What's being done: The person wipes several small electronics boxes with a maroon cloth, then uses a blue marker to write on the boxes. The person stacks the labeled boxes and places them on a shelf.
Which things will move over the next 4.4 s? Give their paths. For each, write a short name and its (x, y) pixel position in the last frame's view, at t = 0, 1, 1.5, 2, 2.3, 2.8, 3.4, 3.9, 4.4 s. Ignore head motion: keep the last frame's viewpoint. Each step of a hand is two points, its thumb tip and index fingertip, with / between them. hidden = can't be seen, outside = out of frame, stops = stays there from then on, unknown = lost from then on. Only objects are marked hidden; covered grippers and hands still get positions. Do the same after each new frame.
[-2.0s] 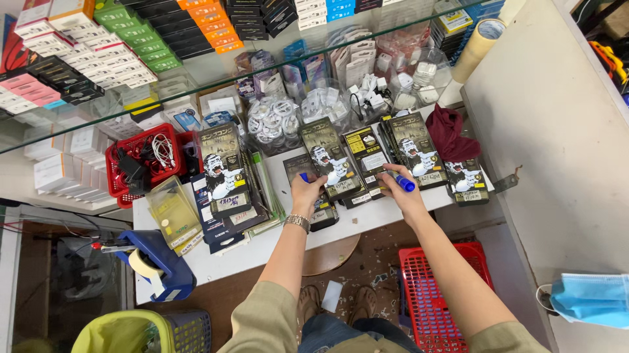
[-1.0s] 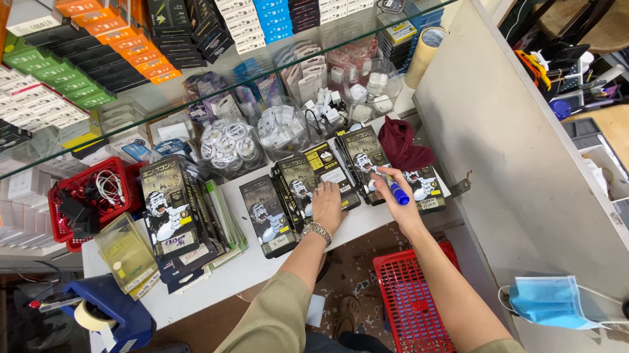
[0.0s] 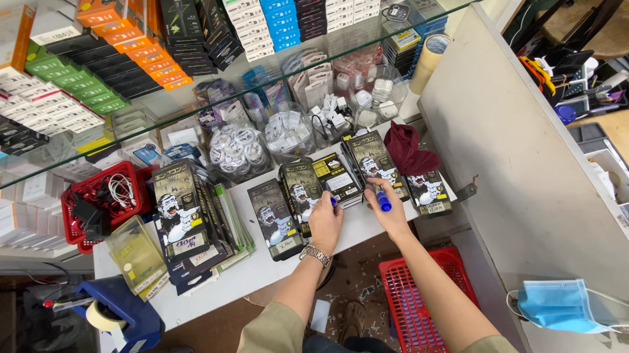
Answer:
blue marker: (381, 197) (389, 203) (367, 217) (362, 228) (366, 213) (367, 220) (328, 233) stops
blue marker cap: (333, 201) (300, 196) (276, 204) (267, 203) (265, 205) (257, 207) stops
black and yellow box with white label: (336, 179) (331, 174) (305, 185) (287, 183) (283, 183) (274, 186) stops
left hand: (338, 206)/(330, 201) (315, 186)/(314, 188) (299, 198)/(288, 202) (281, 196)/(278, 198) (281, 197)/(275, 199) (276, 199)/(268, 202) stops
right hand: (366, 192)/(368, 182) (361, 193)/(373, 173) (335, 213)/(352, 184) (330, 220)/(323, 211) (328, 211)/(328, 210) (336, 215)/(338, 205) (296, 234)/(300, 232) stops

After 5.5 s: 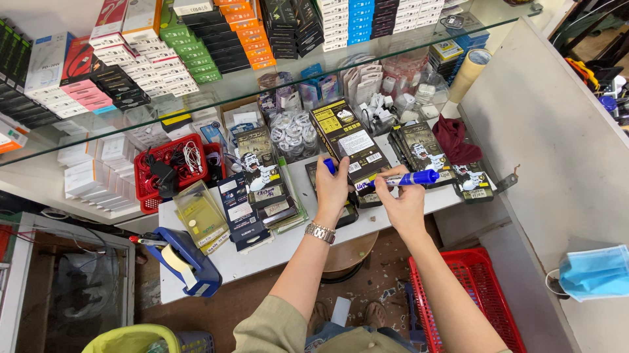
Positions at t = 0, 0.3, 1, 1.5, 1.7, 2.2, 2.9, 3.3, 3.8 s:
blue marker: (404, 179) (406, 180) (384, 165) (370, 178) (387, 175) (437, 176) (468, 171) (466, 158) (403, 171)
blue marker cap: (329, 166) (331, 165) (315, 174) (312, 197) (319, 191) (378, 171) (396, 171) (383, 159) (327, 172)
black and yellow box with white label: (350, 144) (351, 144) (341, 158) (330, 189) stops
gorilla print screen protector box: (426, 152) (426, 152) (426, 152) (426, 152) (426, 152) (426, 152) (424, 152) (420, 143) (356, 159)
left hand: (347, 158)/(340, 162) (348, 158)/(341, 162) (329, 169)/(324, 174) (321, 196)/(313, 196) (323, 192)/(317, 191) (394, 173)/(382, 175) (410, 172)/(401, 173) (400, 157)/(391, 157) (345, 170)/(338, 172)
right hand: (376, 179)/(379, 177) (378, 177)/(381, 175) (362, 168)/(365, 152) (356, 176)/(357, 170) (372, 170)/(372, 165) (424, 169)/(424, 162) (452, 166)/(457, 160) (446, 155)/(456, 145) (386, 170)/(390, 161)

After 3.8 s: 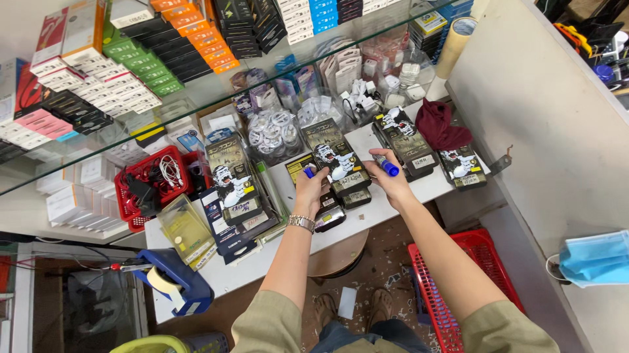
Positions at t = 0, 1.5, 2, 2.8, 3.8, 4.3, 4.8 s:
blue marker: (386, 165) (384, 183) (437, 165) (449, 152) (467, 152) (439, 159) (479, 182)
blue marker cap: (309, 172) (344, 179) (385, 165) (377, 158) (421, 175) (383, 184) (427, 180)
gorilla print screen protector box: (335, 157) (370, 163) (380, 159) stops
left hand: (327, 168)/(320, 170) (355, 181)/(349, 182) (396, 167)/(388, 164) (391, 161)/(383, 162) (431, 178)/(424, 172) (392, 184)/(387, 186) (439, 183)/(430, 185)
right hand: (368, 165)/(372, 155) (379, 183)/(381, 170) (432, 163)/(436, 149) (440, 150)/(442, 141) (452, 151)/(448, 161) (422, 158)/(415, 160) (467, 181)/(471, 166)

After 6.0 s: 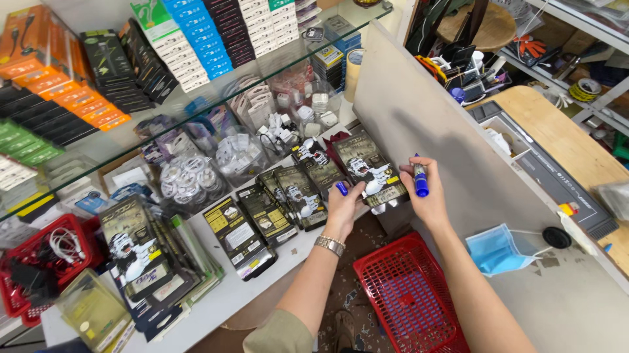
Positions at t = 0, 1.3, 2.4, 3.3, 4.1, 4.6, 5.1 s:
blue marker: (420, 176) (282, 214) (290, 211) (292, 211) (296, 209) (298, 206) (287, 219)
blue marker cap: (342, 187) (223, 222) stops
gorilla print screen protector box: (369, 169) (248, 182) stops
left hand: (361, 184)/(352, 187) (238, 212)/(232, 215) stops
right hand: (402, 172)/(411, 159) (258, 223)/(264, 219) (266, 217)/(271, 216) (266, 216)/(271, 213) (269, 214)/(275, 212) (272, 212)/(277, 211) (260, 227)/(265, 223)

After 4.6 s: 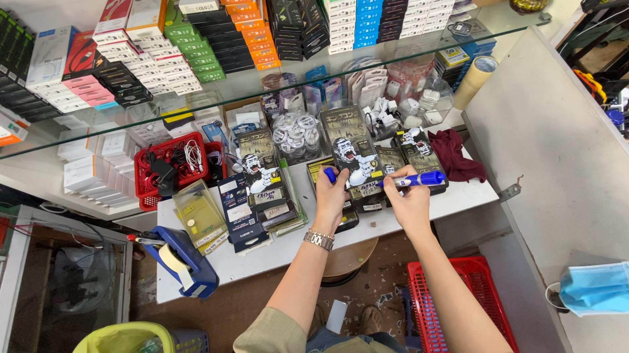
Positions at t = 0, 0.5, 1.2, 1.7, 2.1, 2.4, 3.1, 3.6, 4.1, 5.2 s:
blue marker: (413, 180) (403, 188) (405, 187) (408, 186) (411, 187) (415, 189) (418, 188) (420, 188) (426, 189) (412, 192)
right hand: (385, 179)/(390, 180) (375, 188)/(379, 186) (377, 186)/(381, 186) (379, 186)/(384, 185) (382, 184)/(384, 185) (385, 184)/(389, 182) (387, 183)/(391, 181) (388, 184)/(392, 182) (394, 183)/(398, 180) (383, 187)/(388, 184)

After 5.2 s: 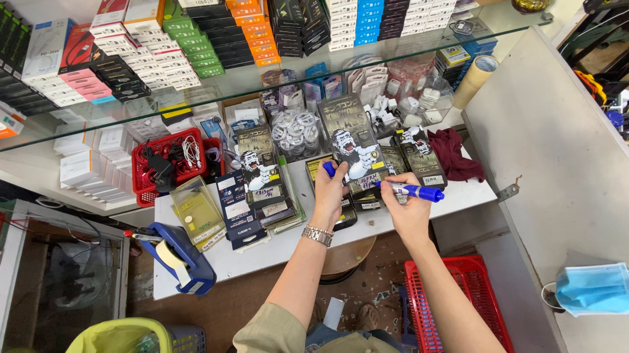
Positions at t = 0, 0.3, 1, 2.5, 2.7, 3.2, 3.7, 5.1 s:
blue marker: (412, 190) (414, 190) (441, 185) (420, 189) (414, 186) (399, 181) (412, 180) (322, 210)
blue marker cap: (329, 169) (328, 169) (310, 183) (314, 193) (328, 183) (366, 193) (387, 194) (320, 203)
gorilla print screen protector box: (352, 143) (352, 144) (329, 169) (330, 182) (329, 182) (331, 187) stops
left hand: (346, 164)/(338, 167) (346, 163)/(338, 168) (323, 179)/(317, 181) (329, 190)/(323, 193) (338, 185)/(325, 179) (376, 203)/(367, 189) (395, 199)/(383, 194) (248, 199)/(248, 198)
right hand: (382, 185)/(387, 183) (385, 184)/(390, 181) (412, 177)/(414, 175) (402, 184)/(400, 179) (394, 182)/(389, 181) (381, 185)/(382, 185) (425, 175)/(422, 162) (320, 234)/(320, 218)

